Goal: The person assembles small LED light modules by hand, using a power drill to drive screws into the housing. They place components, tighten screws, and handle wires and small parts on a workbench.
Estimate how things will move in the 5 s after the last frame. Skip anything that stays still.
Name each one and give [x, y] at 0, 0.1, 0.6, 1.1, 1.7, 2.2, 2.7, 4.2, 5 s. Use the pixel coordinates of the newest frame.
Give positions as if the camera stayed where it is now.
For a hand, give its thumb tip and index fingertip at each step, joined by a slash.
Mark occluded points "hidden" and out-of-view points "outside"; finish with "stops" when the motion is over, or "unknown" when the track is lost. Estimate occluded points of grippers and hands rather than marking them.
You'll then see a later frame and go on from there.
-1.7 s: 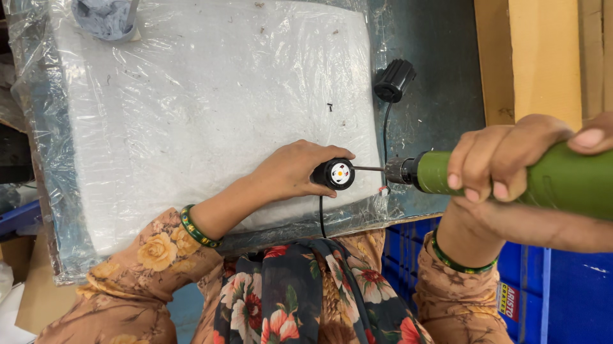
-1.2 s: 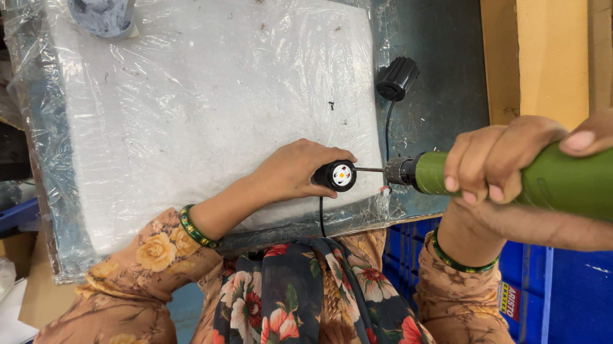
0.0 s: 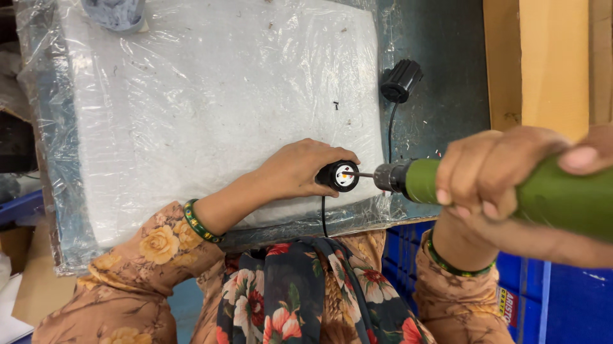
green electric screwdriver: [512, 189] [505, 179] [502, 178] [497, 183] [524, 154] [536, 132] [529, 133] [531, 128] [520, 105]
black LED housing with white cap: [340, 176] [342, 176] [342, 176] [343, 177] [349, 190] [352, 195] [353, 192] [357, 197] [356, 185]
left hand: [337, 198]/[355, 162] [336, 199]/[357, 163] [337, 198]/[356, 164] [337, 199]/[358, 164] [338, 208]/[364, 175] [345, 208]/[369, 179] [350, 220]/[368, 174] [345, 215]/[371, 178] [355, 214]/[370, 167]
right hand: [550, 191]/[515, 208] [538, 186]/[508, 202] [523, 183]/[498, 198] [506, 196]/[494, 192] outside [609, 147]/[578, 139] [571, 153]/[528, 135] outside/[517, 112] [592, 151]/[527, 109]

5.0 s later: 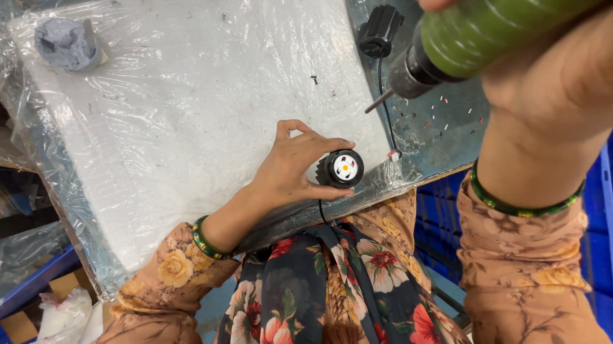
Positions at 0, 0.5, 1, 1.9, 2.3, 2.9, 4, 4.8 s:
green electric screwdriver: [493, 27] outside outside outside stops
black LED housing with white cap: [342, 168] [380, 178] [389, 165] [574, 128] outside outside outside outside
black housing with wired LED chip: [380, 31] [380, 31] [380, 31] [380, 31] [380, 31] [380, 31] [393, 25] [329, 127]
left hand: [349, 198]/[350, 146] [349, 182]/[349, 131] [336, 157]/[321, 90] [283, 108]/[318, 77] [290, 93]/[301, 76] [284, 101]/[289, 93] [309, 101]/[315, 82] [330, 134]/[333, 111]
right hand: [563, 68]/[482, 35] outside [332, 173]/[334, 115] [373, 113]/[365, 76] outside outside [393, 41]/outside [328, 152]/[345, 106]

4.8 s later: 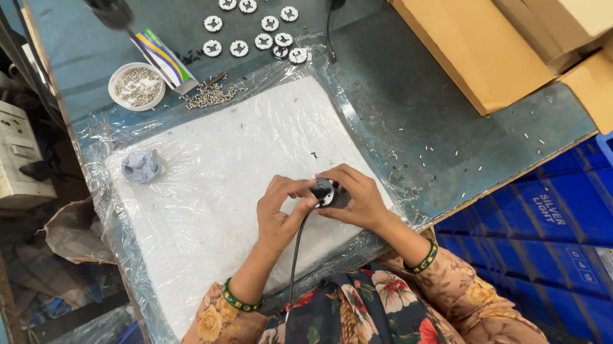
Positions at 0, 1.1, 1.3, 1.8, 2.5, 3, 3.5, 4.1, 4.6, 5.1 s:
black housing with wired LED chip: [324, 192] [324, 203] [326, 211] [332, 208] [330, 203] [322, 204] [323, 199] [330, 195] [331, 204] [328, 200]
left hand: [312, 197]/[310, 181] [309, 196]/[305, 195] [309, 197]/[306, 195] [312, 194]/[314, 182] [327, 201]/[326, 187] [308, 189]/[315, 172] [310, 200]/[307, 185] [324, 195]/[321, 185] [327, 199]/[323, 189] [324, 202]/[322, 197]
right hand: [316, 212]/[320, 175] [317, 225]/[319, 187] [320, 232]/[320, 196] [328, 225]/[327, 194] [325, 226]/[328, 185] [319, 228]/[320, 191] [313, 217]/[330, 188] [333, 200]/[334, 184] [339, 193]/[335, 188] [333, 205]/[334, 186]

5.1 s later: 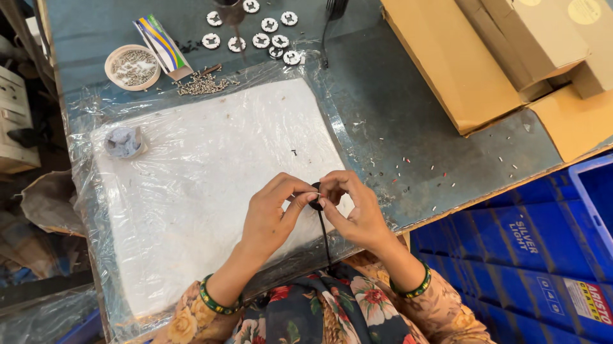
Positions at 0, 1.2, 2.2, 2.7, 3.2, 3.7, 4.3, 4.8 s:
black LED housing with white cap: [336, 8] [336, 8] outside outside outside outside stops
black housing with wired LED chip: [317, 196] [324, 195] [313, 197] [313, 194] [314, 190] [315, 184] [318, 181] [321, 184]
round white cap with black rim: [289, 18] [289, 18] [289, 18] [289, 18] [289, 18] [310, 70] [345, 159] [351, 162]
left hand: [312, 195]/[311, 190] [317, 199]/[314, 192] [302, 196]/[297, 193] [309, 202]/[305, 201] [308, 191]/[305, 192] [306, 173]/[306, 176] [309, 170]/[313, 167] [311, 171]/[314, 171]
right hand: [321, 200]/[324, 181] [335, 191]/[329, 190] outside outside outside [294, 22]/[295, 17] [347, 151]/[344, 140] [356, 162]/[357, 146]

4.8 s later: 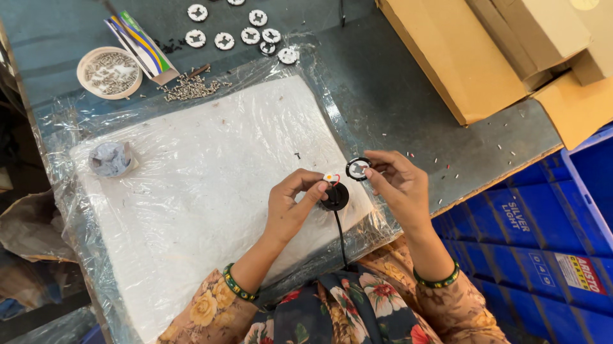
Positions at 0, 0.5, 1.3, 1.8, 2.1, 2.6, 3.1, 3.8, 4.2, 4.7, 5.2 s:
black housing with wired LED chip: [333, 196] [333, 199] [334, 203] [289, 201] [280, 206] [280, 206] [278, 203] stops
round white cap with black rim: [359, 169] [345, 176] stops
thin plastic paste applicator: [126, 151] [126, 151] [126, 151] [126, 151] [126, 151] [115, 165] [99, 169] [95, 178] [99, 167] [102, 167] [116, 170]
left hand: [323, 185]/[325, 183] [323, 189]/[322, 176] [327, 214]/[331, 206] [285, 207]/[282, 200] [282, 219]/[278, 213] [285, 220]/[282, 215] [283, 218]/[280, 214] stops
right hand: [367, 173]/[367, 155] [347, 208]/[350, 183] [328, 220]/[335, 182] [292, 217]/[293, 184] [285, 163]/[278, 143] [110, 161]/[98, 156] [94, 171]/[89, 165] [91, 176]/[81, 175] [95, 159]/[87, 159] [97, 160]/[91, 158] [108, 158]/[102, 157]

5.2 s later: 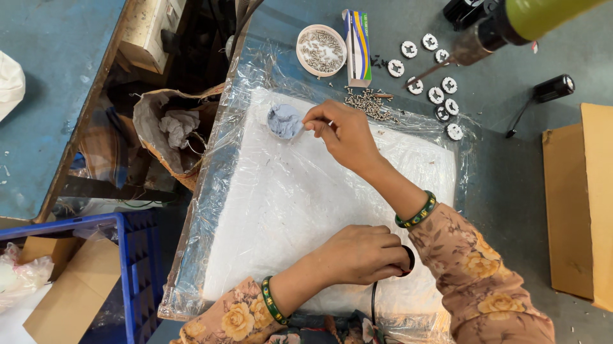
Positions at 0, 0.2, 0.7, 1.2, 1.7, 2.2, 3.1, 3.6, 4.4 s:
thin plastic paste applicator: [298, 132] [306, 121] [377, 153] [433, 282] [420, 274] [415, 273] [416, 278] [420, 272] [408, 276]
right hand: [311, 124]/[308, 120] [319, 115]/[319, 113] [401, 152]/[399, 151] [448, 294]/[455, 296] [430, 287]/[440, 290] [424, 287]/[433, 291] [438, 294]/[436, 296] [440, 280]/[441, 274] [430, 277]/[429, 272]

